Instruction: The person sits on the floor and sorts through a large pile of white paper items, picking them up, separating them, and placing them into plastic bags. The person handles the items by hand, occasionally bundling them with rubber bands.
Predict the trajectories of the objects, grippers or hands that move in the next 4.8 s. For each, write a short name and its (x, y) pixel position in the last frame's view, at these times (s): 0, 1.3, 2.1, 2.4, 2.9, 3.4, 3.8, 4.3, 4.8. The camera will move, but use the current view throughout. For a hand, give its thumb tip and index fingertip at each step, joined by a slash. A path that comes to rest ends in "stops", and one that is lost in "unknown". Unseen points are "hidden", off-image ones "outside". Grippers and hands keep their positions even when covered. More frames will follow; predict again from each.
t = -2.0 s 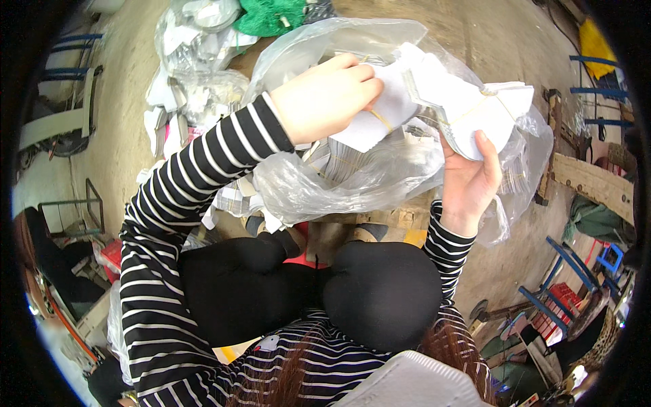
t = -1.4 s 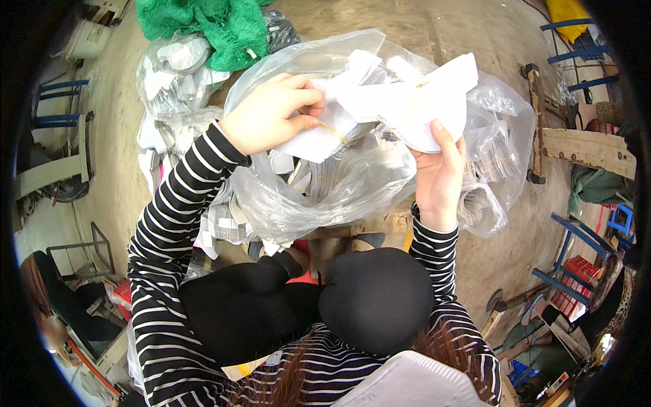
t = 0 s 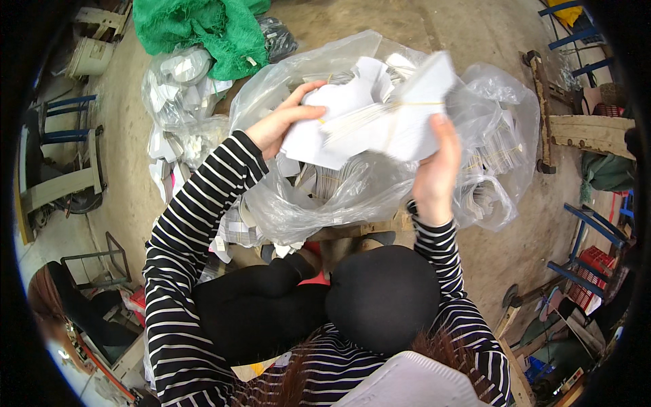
small banded stack of white curved cutouts: (402, 117) (392, 130) (379, 135) (379, 135) (373, 131) (390, 94) (307, 96) (287, 99) (298, 100)
thick banded stack of white cutouts: (325, 120) (316, 90) (303, 96) (300, 94) (298, 92) (327, 100) (350, 107) (339, 106) (345, 111)
left hand: (323, 110)/(327, 86) (294, 106)/(295, 89) (301, 80)/(298, 78) (295, 72)/(288, 66) (283, 74)/(290, 75) (312, 73)/(334, 86) (309, 81)/(324, 86) (277, 84)/(303, 86) (291, 102)/(311, 96)
right hand: (438, 117)/(426, 105) (421, 120)/(409, 115) (406, 122)/(395, 120) (407, 123)/(396, 120) (405, 121)/(390, 115) (429, 64)/(398, 60) (384, 85)/(382, 81) (366, 124)/(368, 118) (370, 126)/(371, 122)

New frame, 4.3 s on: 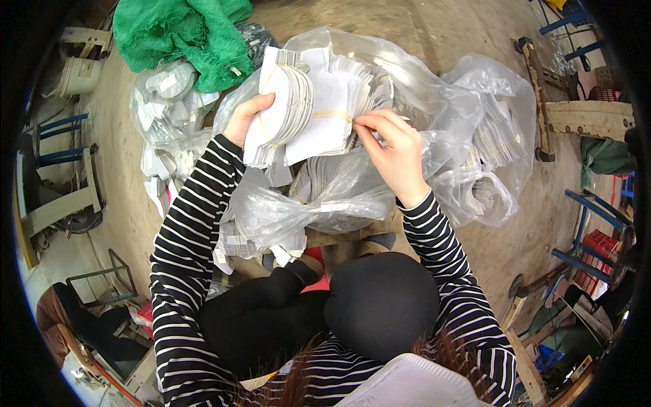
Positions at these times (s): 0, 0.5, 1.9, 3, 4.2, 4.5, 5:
small banded stack of white curved cutouts: (277, 107) (288, 107) (345, 114) (298, 128) (330, 126) (332, 130) (336, 127)
thick banded stack of white cutouts: (331, 112) (337, 116) hidden (353, 123) (376, 156) stops
left hand: (265, 92)/(292, 91) (281, 111)/(302, 101) (353, 124)/(324, 78) (290, 157)/(324, 87) (340, 105)/(339, 93) (352, 96)/(346, 89) (344, 76)/(326, 68)
right hand: (360, 128)/(361, 121) (364, 130)/(364, 126) (381, 150)/(361, 149) (374, 146)/(376, 136) (369, 116)/(366, 105) (364, 114)/(366, 107) (385, 90)/(387, 108)

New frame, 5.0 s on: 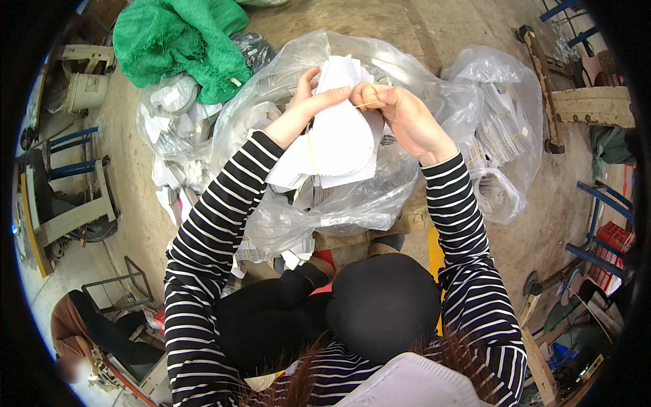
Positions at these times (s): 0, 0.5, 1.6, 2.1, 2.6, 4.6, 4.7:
small banded stack of white curved cutouts: (334, 132) (322, 154) (328, 155) (328, 168) (323, 186) (348, 137) (348, 137)
thick banded stack of white cutouts: (361, 168) (359, 83) (337, 87) (347, 107) (353, 127) (336, 197) (336, 197)
left hand: (338, 81)/(323, 74) (336, 74)/(357, 99) (338, 117)/(346, 103) (325, 151)/(339, 124) (322, 182)/(341, 137) (333, 154)/(329, 140) (334, 154)/(329, 140)
right hand: (378, 92)/(381, 110) (327, 150)/(363, 143) (342, 137)/(369, 144) (427, 90)/(433, 71) (383, 97)/(347, 75) (372, 170)/(367, 142) (375, 174)/(369, 145)

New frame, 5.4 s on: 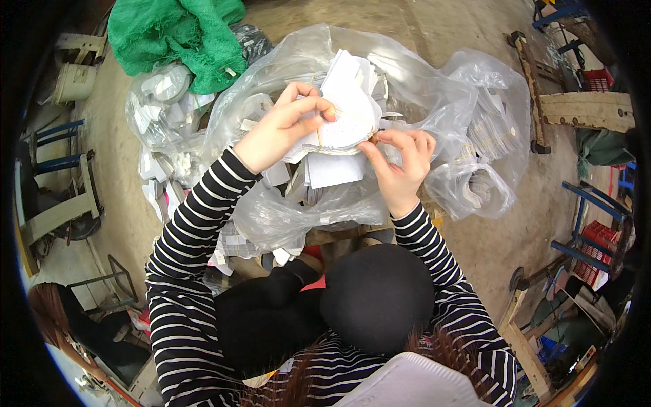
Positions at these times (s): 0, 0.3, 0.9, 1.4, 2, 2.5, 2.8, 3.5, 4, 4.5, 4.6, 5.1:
small banded stack of white curved cutouts: (342, 112) (347, 110) (349, 111) (366, 139) (366, 109) (322, 91) (297, 128) (379, 105) (396, 88) (387, 82) (385, 80) (357, 101)
thick banded stack of white cutouts: (336, 168) (336, 168) (336, 168) (336, 168) (372, 158) (305, 153) (314, 162) (341, 140) (349, 124) (356, 122) (355, 121) (353, 141)
left hand: (320, 135)/(327, 118) (331, 152)/(343, 106) (327, 157)/(330, 97) (336, 166)/(354, 133) (344, 159)/(346, 96) (268, 102)/(276, 79) (264, 93)/(272, 79) (361, 91)/(374, 85) (359, 115)/(358, 108) (349, 108)/(350, 108) (349, 107)/(348, 109) (353, 124)/(332, 116)
right hand: (363, 145)/(379, 135) (374, 143)/(388, 132) (402, 139)/(418, 117) (370, 179)/(376, 140) (379, 139)/(387, 126) (327, 144)/(331, 141) (328, 112)/(333, 111) (379, 133)/(389, 73) (387, 97)/(393, 70) (378, 97)/(387, 67) (374, 98)/(386, 64) (359, 121)/(359, 76)

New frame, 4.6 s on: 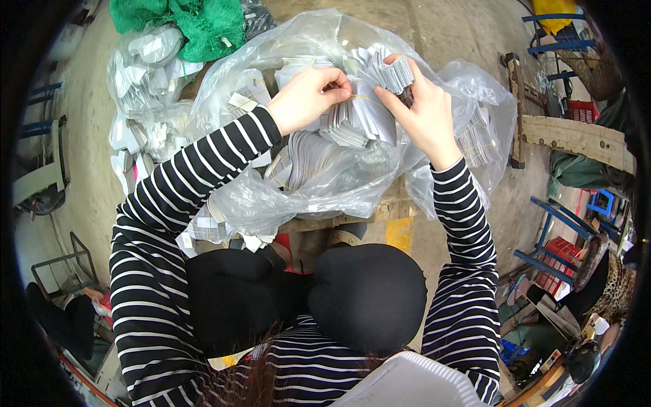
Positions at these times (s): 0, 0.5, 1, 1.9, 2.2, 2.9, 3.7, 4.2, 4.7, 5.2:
small banded stack of white curved cutouts: (391, 75) (362, 90) (353, 97) (363, 77) (367, 75) (366, 75) (365, 86) (364, 94) (358, 90) (353, 91)
thick banded stack of white cutouts: (362, 110) (361, 129) (353, 129) (352, 120) (355, 119) (354, 120) (353, 128) stops
left hand: (347, 95)/(345, 97) (356, 113)/(338, 101) (354, 71)/(353, 68) (335, 104)/(337, 96) (335, 101)/(334, 96) (337, 101)/(335, 96) (330, 107)/(372, 88) (329, 95)/(352, 94) (329, 90)/(352, 88) (331, 86)/(350, 79)
right hand: (377, 91)/(394, 60) (358, 111)/(367, 67) (369, 125)/(369, 79) (359, 96)/(374, 61) (361, 93)/(378, 63) (361, 93)/(377, 63) (366, 109)/(373, 65) (364, 117)/(373, 81) (372, 105)/(374, 87) (375, 99)/(368, 87)

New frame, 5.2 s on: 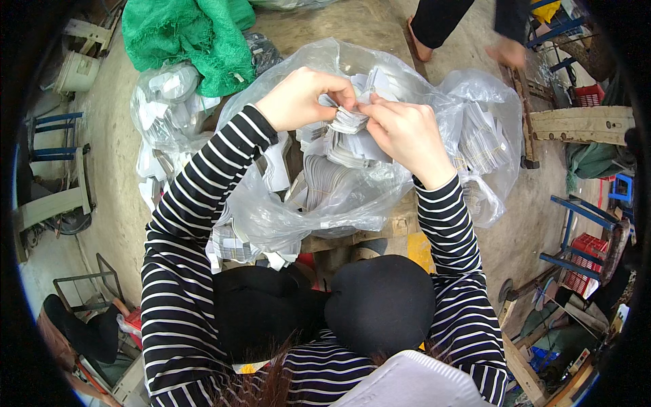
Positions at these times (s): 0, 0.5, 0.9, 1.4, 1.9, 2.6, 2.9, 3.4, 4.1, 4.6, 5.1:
small banded stack of white curved cutouts: (353, 114) (349, 113) (352, 114) (372, 113) (457, 145) (548, 229) (533, 238) (512, 196) hidden hidden hidden
thick banded stack of white cutouts: (354, 148) (355, 147) (358, 145) (363, 144) (439, 107) (545, 205) (527, 216) (499, 181) (484, 190) (484, 190) hidden
large clear plastic bag of white cutouts: (317, 153) (317, 153) (317, 153) (317, 153) (317, 153) (317, 153) (317, 153) (317, 153) (317, 153) (317, 153) (290, 160)
smaller clear plastic bag of white cutouts: (478, 140) (478, 140) (478, 140) (478, 140) (478, 140) (459, 145) (458, 147) (464, 142) (482, 156) (479, 163) (479, 163)
left hand: (334, 111)/(349, 103) (328, 118)/(341, 109) (335, 113)/(344, 108) (333, 101)/(340, 106) (439, 170)/(445, 141) (423, 138)/(438, 116) (439, 174)/(455, 154) (479, 271)/(476, 257) (484, 271)/(490, 267) (324, 129)/(334, 112) (206, 168)/(196, 120)
right hand: (374, 118)/(366, 108) (370, 116)/(363, 109) (379, 111)/(371, 102) (401, 94)/(372, 102) (465, 140)/(444, 121) (536, 232)/(535, 209) (523, 238)/(522, 219) (515, 197)/(506, 185) (504, 214)/(517, 190) (513, 160)/(512, 138) (462, 25)/(452, 24)

